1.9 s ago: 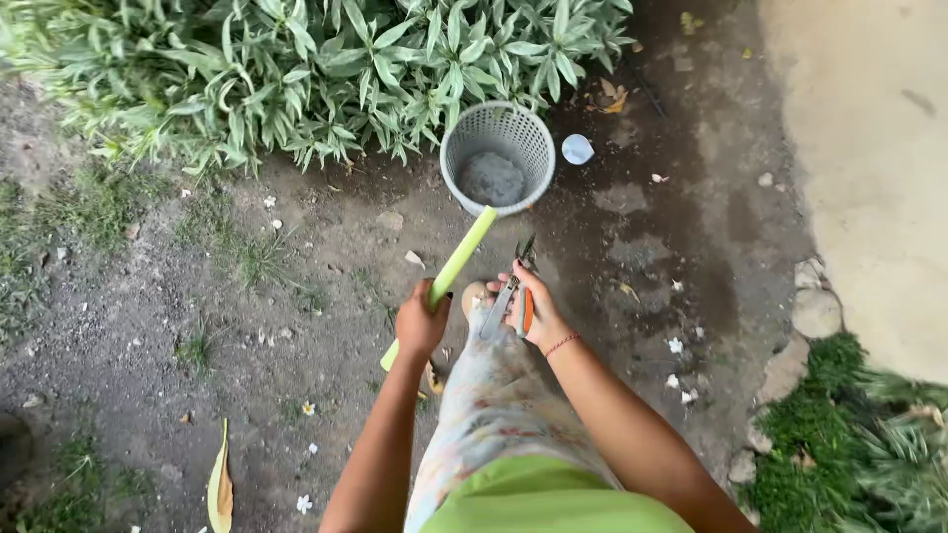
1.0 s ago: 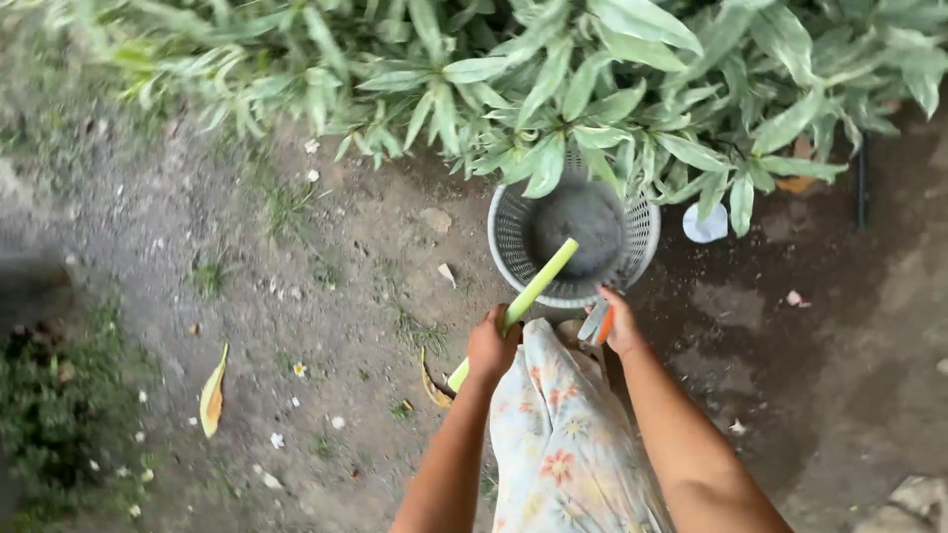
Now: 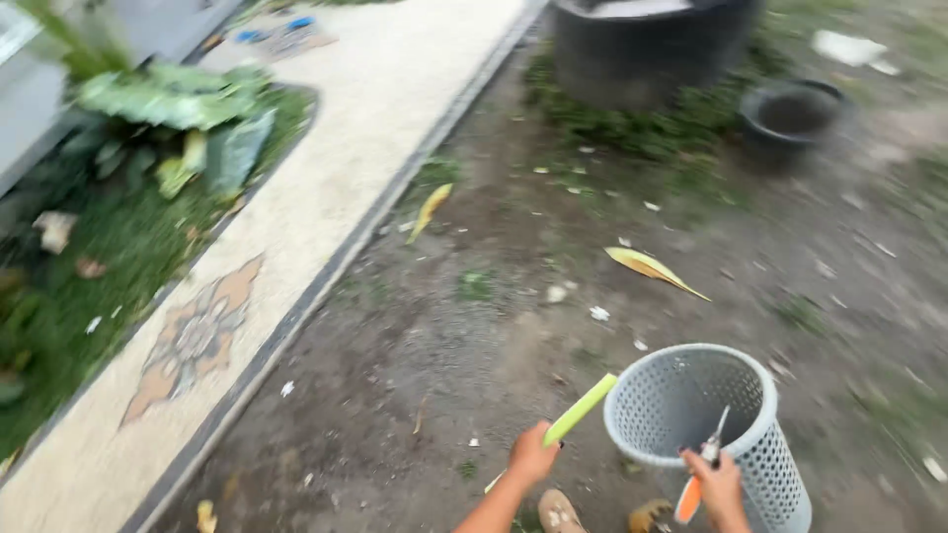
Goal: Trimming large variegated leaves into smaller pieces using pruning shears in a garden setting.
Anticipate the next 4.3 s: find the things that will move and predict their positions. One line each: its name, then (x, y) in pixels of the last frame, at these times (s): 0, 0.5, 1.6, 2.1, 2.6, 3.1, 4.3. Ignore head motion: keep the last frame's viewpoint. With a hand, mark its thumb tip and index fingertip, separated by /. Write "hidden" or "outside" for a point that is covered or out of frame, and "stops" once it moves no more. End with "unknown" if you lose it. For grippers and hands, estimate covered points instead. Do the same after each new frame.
grey perforated plastic basket: (707, 432) (542, 311) (388, 191) (370, 151) (359, 125) (354, 84) (267, 89)
orange-handled pruning shears: (702, 466) (582, 317) (435, 214) (405, 171) (399, 140) (376, 103) (302, 99)
light green cut stalk: (560, 426) (480, 343) (388, 224) (343, 185) (344, 135) (334, 107) (290, 98)
left hand: (567, 437)/(561, 425) (479, 362)/(469, 353) (389, 230)/(381, 225) (344, 190)/(338, 189) (347, 136)/(344, 136) (334, 110)/(331, 111) (296, 97)/(291, 100)
right hand: (688, 444)/(701, 451) (573, 337)/(569, 328) (428, 209)/(425, 213) (397, 169)/(397, 172) (394, 140)/(395, 144) (369, 101)/(369, 106) (295, 99)/(295, 104)

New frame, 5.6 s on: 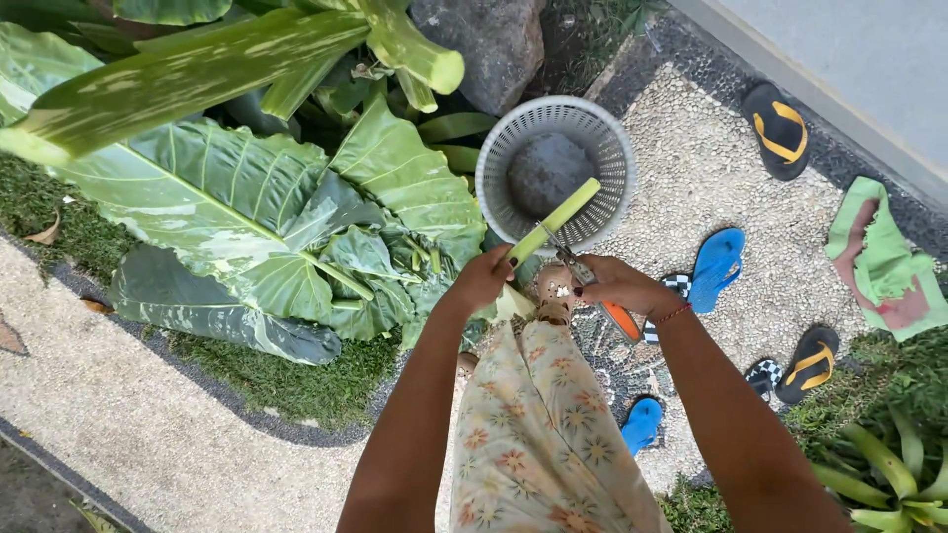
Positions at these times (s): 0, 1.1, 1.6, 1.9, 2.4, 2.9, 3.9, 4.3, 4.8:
orange-handled pruning shears: (588, 284) (578, 276) (560, 268) (581, 258) (614, 271) (529, 307) (440, 303) (462, 303) (519, 302)
light green cut stalk: (526, 244) (499, 264) (519, 244) (511, 257) (549, 194) (523, 190) stops
large variegated green leaf: (207, 207) (207, 207) (207, 207) (207, 207) (207, 207) (207, 207) (320, 233) (271, 247) (213, 301)
left hand: (511, 262)/(514, 249) (522, 257)/(512, 252) (522, 244)/(518, 230) (523, 246)/(511, 236) (554, 221)/(517, 197) (463, 309)/(443, 309) (391, 269)/(390, 276) (341, 314)/(336, 319) (299, 378)/(301, 383)
right hand: (581, 294)/(564, 265) (562, 292)/(573, 281) (549, 256)/(553, 264) (579, 238)/(561, 236) (622, 262)/(585, 266) (523, 297)/(511, 303) (431, 294)/(434, 294) (453, 297)/(456, 296) (504, 294)/(504, 286)

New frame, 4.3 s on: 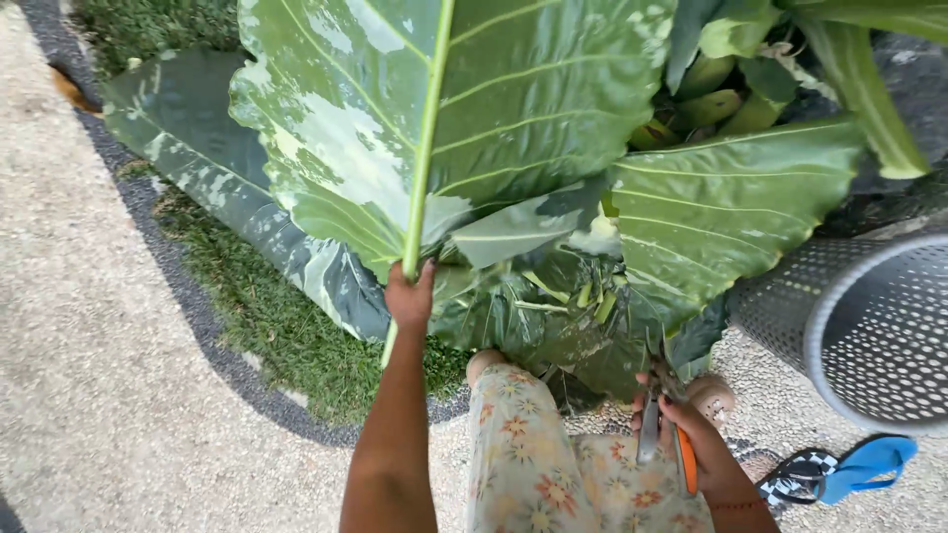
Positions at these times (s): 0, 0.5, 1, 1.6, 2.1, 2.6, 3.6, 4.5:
orange-handled pruning shears: (664, 412) (776, 490) outside hidden outside outside outside outside
large variegated green leaf: (437, 111) (356, 192) (331, 466) hidden hidden outside outside outside
left hand: (430, 264)/(412, 263) (376, 381)/(365, 382) outside outside outside outside outside outside
right hand: (666, 402)/(640, 381) (771, 470)/(749, 440) outside unknown

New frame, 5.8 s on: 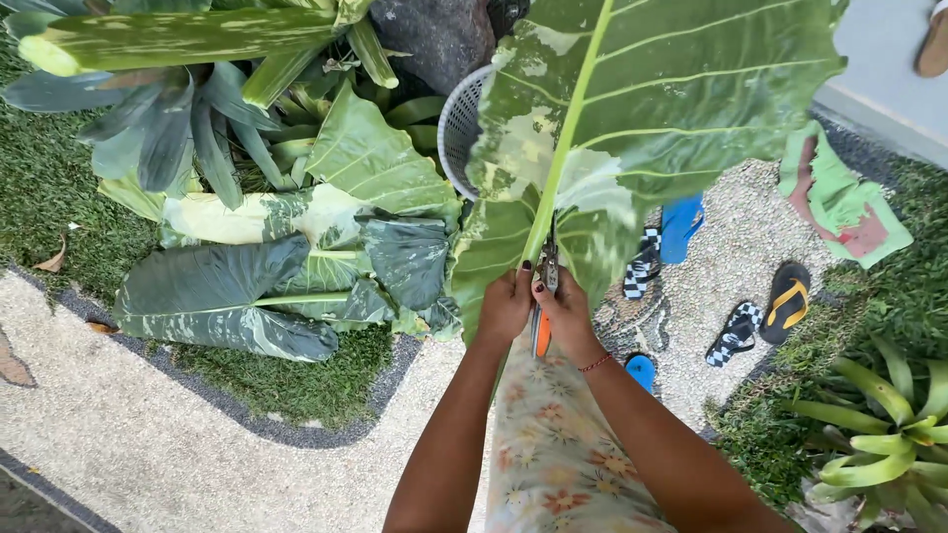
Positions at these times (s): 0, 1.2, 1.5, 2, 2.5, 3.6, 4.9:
orange-handled pruning shears: (545, 284) (543, 287) (552, 282) (550, 255) (560, 236) (562, 223) (538, 261)
large variegated green leaf: (592, 126) (577, 140) (570, 140) (579, 152) (581, 155) (562, 171) (563, 161)
left hand: (527, 265)/(528, 291) (516, 290)/(523, 312) (515, 298)/(525, 320) (519, 306)/(521, 329) (509, 331)/(511, 355) (495, 366)/(495, 370) (508, 318)/(499, 299)
right hand: (537, 286)/(536, 267) (538, 266)/(532, 257) (545, 260)/(536, 253) (542, 242)/(543, 242) (552, 219)/(548, 220) (557, 202)/(550, 194) (525, 251)/(527, 240)

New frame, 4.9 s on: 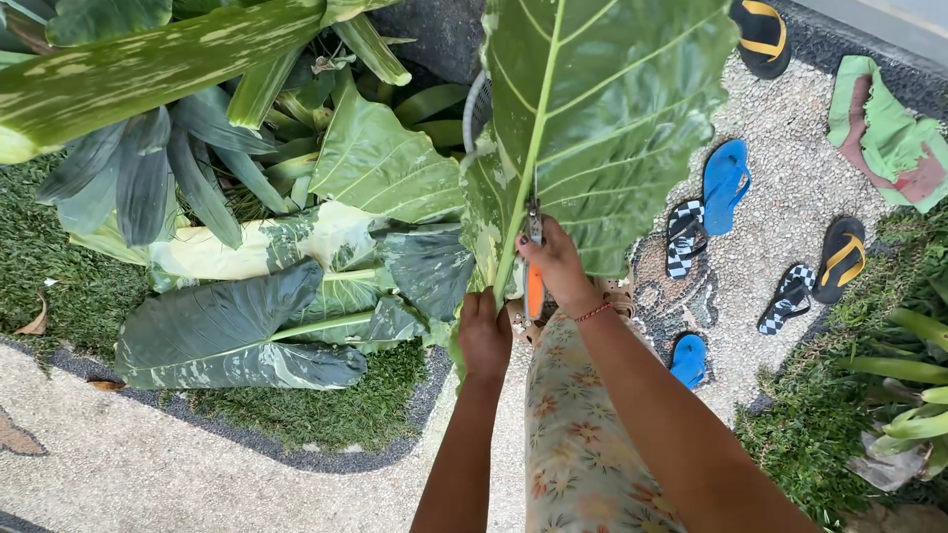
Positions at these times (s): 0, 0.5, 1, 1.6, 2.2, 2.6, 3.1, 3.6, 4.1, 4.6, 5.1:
orange-handled pruning shears: (533, 249) (531, 244) (511, 228) (535, 227) (549, 221) (576, 243) (554, 196) (554, 221) (522, 201) (525, 199) (550, 222)
large variegated green leaf: (555, 133) (549, 133) (517, 130) (486, 158) (502, 198) (458, 259) (458, 257) (448, 264) (442, 279) (401, 306) (389, 237)
broad green leaf tip piece: hidden hidden hidden hidden hidden (521, 119) (506, 111) (508, 109) (508, 109) (510, 118) (489, 108)
left hand: (504, 309)/(492, 290) (498, 313)/(489, 293) (481, 317)/(470, 296) (455, 325)/(444, 304) (444, 328)/(443, 307) (440, 328)/(435, 307) (441, 329)/(436, 308) (440, 334)/(434, 313) (446, 350)/(439, 322) (400, 390)/(389, 381) (400, 307)/(390, 302)
right hand: (519, 240)/(520, 225) (519, 231)/(517, 210) (497, 231)/(498, 218) (527, 230)/(512, 223) (540, 223)/(538, 229) (557, 226)/(554, 241) (520, 190)/(546, 197) (540, 207)/(530, 225) (501, 209)/(524, 210) (500, 179)/(510, 196) (522, 221)/(519, 219)

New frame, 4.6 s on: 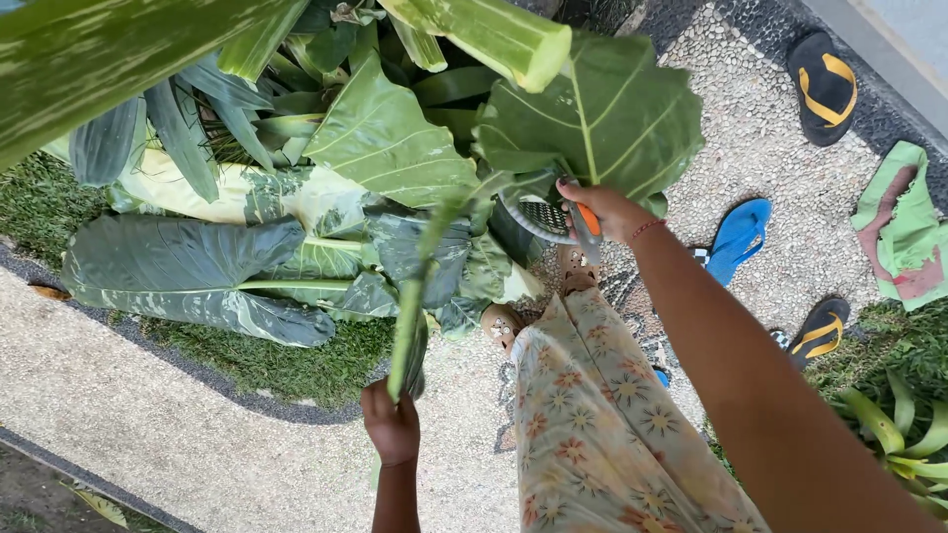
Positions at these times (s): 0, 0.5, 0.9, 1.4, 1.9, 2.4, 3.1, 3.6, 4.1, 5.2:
orange-handled pruning shears: (579, 215) (607, 253) (570, 204) (572, 201) (564, 334) (594, 404) (644, 318) (657, 299) (638, 280) (640, 285)
large variegated green leaf: (418, 296) (427, 227) (429, 191) (430, 169) (462, 205) (540, 214) (543, 195) (549, 194) (569, 167) (528, 188)
broad green leaf tip piece: (592, 121) (577, 109) (578, 94) (564, 150) (588, 159) (588, 159) (588, 159) hidden hidden hidden
left hand: (402, 387)/(393, 376) (425, 308)/(415, 302) (435, 285)/(428, 276) (434, 271)/(427, 261) (443, 306)/(432, 282) (498, 317)/(510, 289) (533, 295)/(545, 261) (547, 277)/(558, 245) (561, 267)/(562, 232) (528, 282)/(530, 241)
right hand: (560, 187)/(561, 204) (580, 248)/(568, 236) (545, 186)/(561, 178) (555, 192)/(577, 187) (552, 362)/(533, 301) (571, 407)/(567, 354) (641, 329)/(622, 323) (676, 342)/(616, 277) (635, 296)/(612, 237) (629, 298)/(612, 282)

